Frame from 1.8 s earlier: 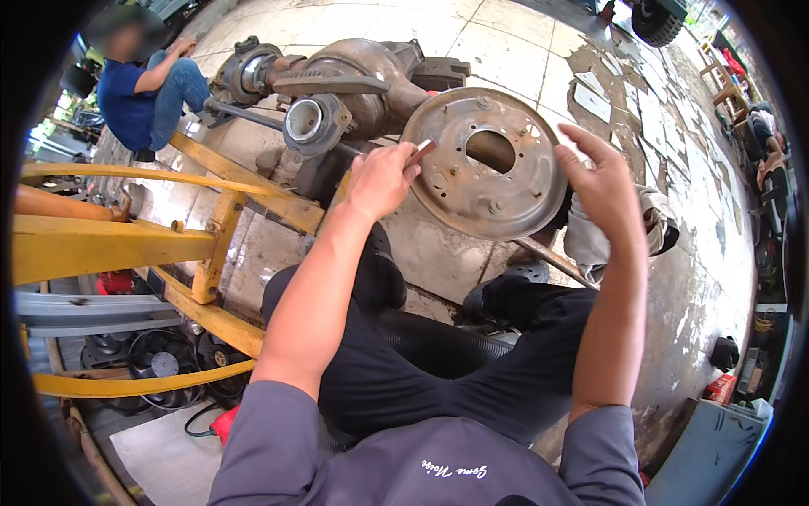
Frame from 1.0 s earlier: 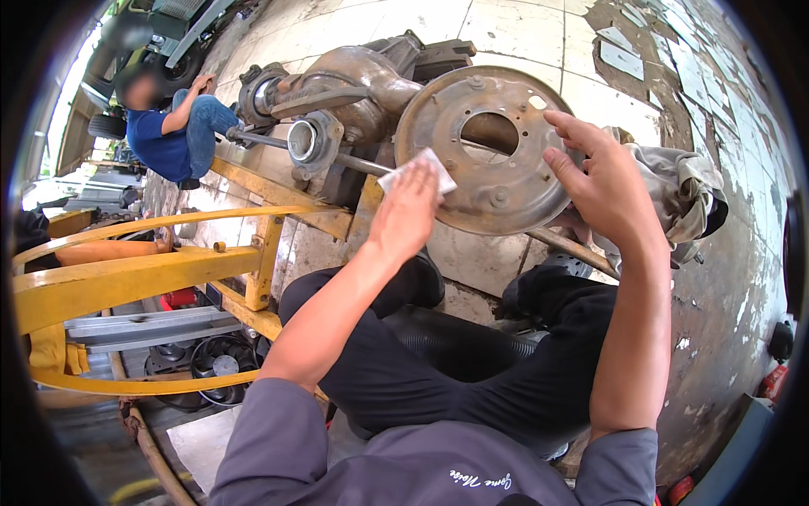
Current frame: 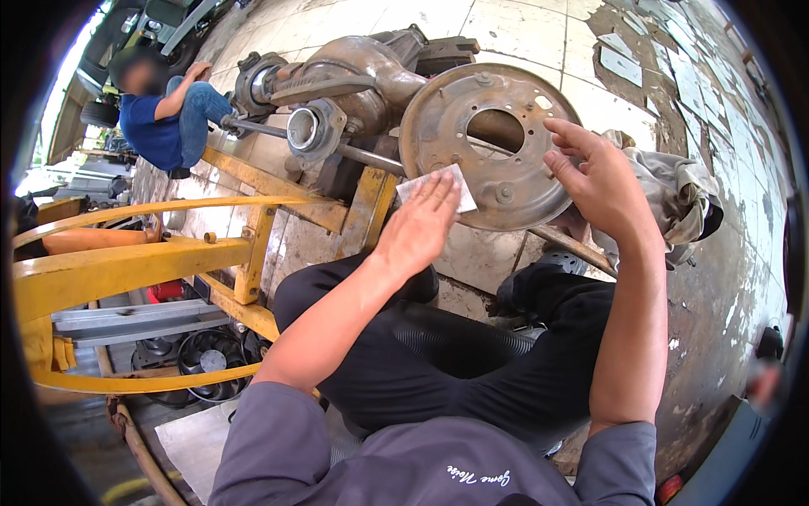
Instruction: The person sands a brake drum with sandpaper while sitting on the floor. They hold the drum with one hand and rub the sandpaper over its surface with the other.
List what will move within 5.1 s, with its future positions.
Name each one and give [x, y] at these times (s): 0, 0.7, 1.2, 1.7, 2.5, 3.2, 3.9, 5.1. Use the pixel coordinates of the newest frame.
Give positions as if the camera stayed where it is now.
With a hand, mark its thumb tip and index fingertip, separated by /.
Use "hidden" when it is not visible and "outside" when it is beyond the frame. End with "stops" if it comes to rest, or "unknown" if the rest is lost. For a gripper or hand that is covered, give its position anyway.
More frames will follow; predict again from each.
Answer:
white sandpaper sheet: [437, 191] [421, 174] [415, 164] [429, 172] [431, 188] [433, 178] [434, 188] [429, 182]
left hand: [448, 211]/[448, 181] [446, 195]/[437, 164] [448, 182]/[437, 152] [457, 193]/[452, 164] [460, 206]/[455, 175] [448, 193]/[442, 166] [459, 203]/[454, 174] [460, 201]/[455, 171]
right hand: [553, 155]/[552, 128] [546, 153]/[547, 125] [543, 158]/[544, 130] [543, 160]/[541, 132] [539, 167]/[539, 139] [533, 181]/[533, 157] stops

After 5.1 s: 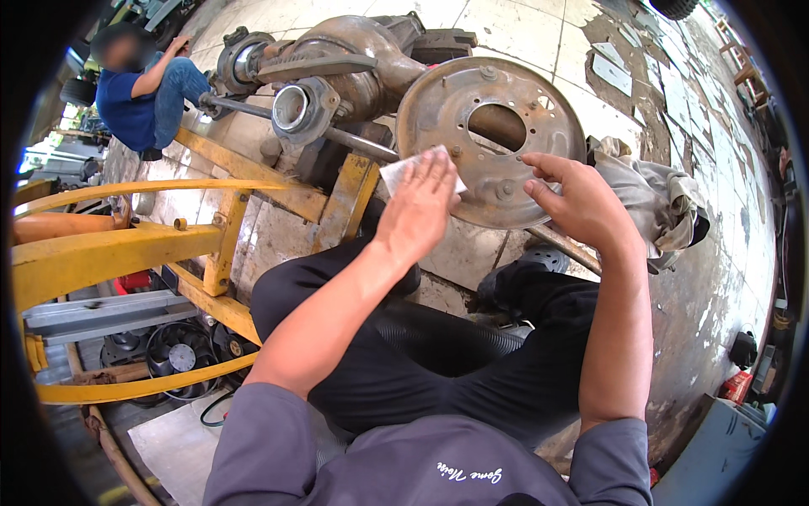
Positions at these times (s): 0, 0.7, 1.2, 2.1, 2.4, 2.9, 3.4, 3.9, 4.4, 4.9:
white sandpaper sheet: [422, 173] [415, 165] [415, 165] [427, 175] [428, 173] [429, 180] [403, 162] [409, 164] [416, 172] [395, 136]
left hand: [453, 195]/[450, 163] [446, 186]/[440, 155] [449, 184]/[439, 153] [460, 195]/[454, 162] [455, 189]/[449, 158] [460, 201]/[457, 169] [432, 178]/[425, 150] [440, 178]/[433, 149] [443, 193]/[442, 164] [426, 153]/[422, 124]
right hand: [532, 182]/[533, 159] [532, 185]/[532, 161] [526, 188]/[526, 163] [523, 192]/[525, 167] [528, 193]/[529, 170] [529, 201]/[530, 179] [530, 196]/[532, 174] [546, 184]/[547, 164] [539, 189]/[539, 168] [539, 189]/[539, 167]

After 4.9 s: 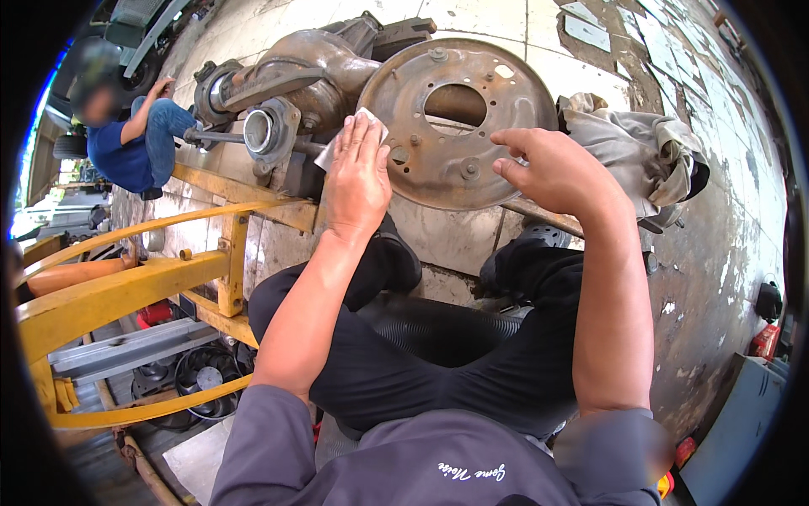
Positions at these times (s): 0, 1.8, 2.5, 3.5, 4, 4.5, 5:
white sandpaper sheet: [353, 140] [380, 159] [383, 153] [377, 171] [403, 178] [384, 169] [408, 184]
left hand: [386, 150]/[378, 123] [412, 168]/[403, 139] [416, 168]/[409, 141] [412, 188]/[400, 157] [429, 193]/[420, 162] [417, 183]/[404, 154] [437, 203]/[431, 170]
right hand: [503, 163]/[502, 140] [496, 184]/[495, 158] [487, 189]/[486, 165] [481, 184]/[483, 161] stops

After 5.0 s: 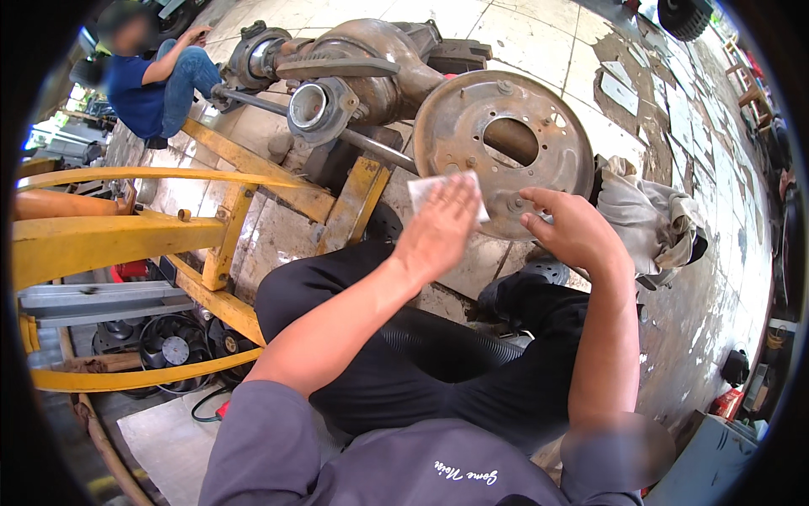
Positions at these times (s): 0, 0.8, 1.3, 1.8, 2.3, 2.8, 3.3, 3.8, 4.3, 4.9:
white sandpaper sheet: [447, 199] [439, 187] [415, 164] [429, 180] [437, 177] [413, 167] [442, 190] [434, 185] [431, 181] [425, 167]
left hand: [471, 223]/[473, 191] [468, 210]/[462, 177] [446, 179]/[434, 150] [457, 201]/[449, 167] [463, 194]/[450, 163] [443, 187]/[437, 158] [465, 208]/[461, 176] [461, 206]/[457, 174] [459, 198]/[453, 167] [454, 188]/[448, 155]

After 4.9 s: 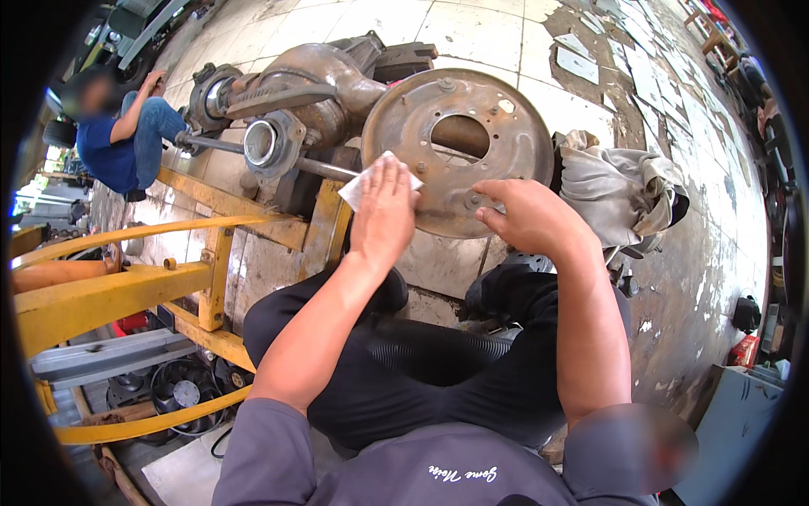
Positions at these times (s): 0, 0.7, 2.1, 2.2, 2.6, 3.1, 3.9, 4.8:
white sandpaper sheet: [380, 182] [404, 206] [382, 189] [376, 180] stops
left hand: [412, 197]/[401, 166] [434, 225]/[425, 191] [414, 198]/[401, 169] [408, 192]/[395, 163] [401, 189]/[388, 162] [407, 194]/[393, 165] [407, 182]/[390, 156] [408, 189]/[394, 162]

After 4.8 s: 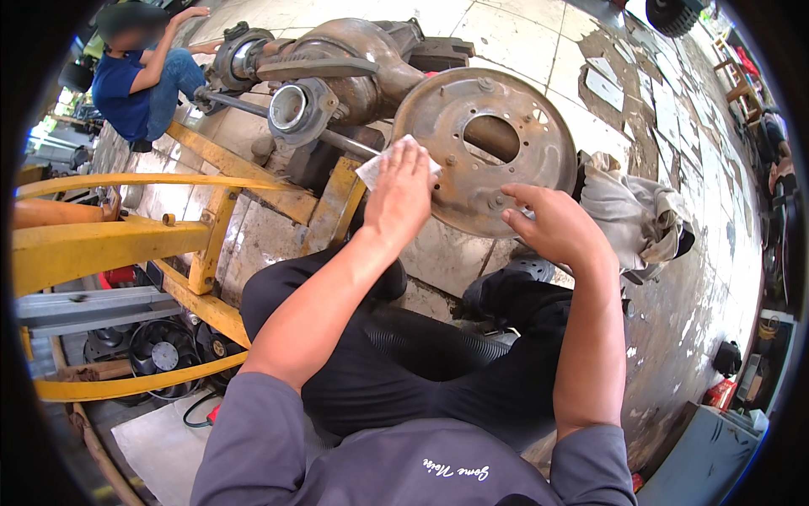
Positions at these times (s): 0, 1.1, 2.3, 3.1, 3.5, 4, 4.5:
white sandpaper sheet: [398, 164] [416, 180] [406, 169] [408, 176] [422, 180] [395, 157] [419, 184]
left hand: [432, 180]/[422, 150] [447, 199]/[441, 167] [436, 186]/[428, 157] [439, 194]/[432, 164] [452, 197]/[442, 165] [427, 170]/[416, 141] [447, 204]/[443, 172]

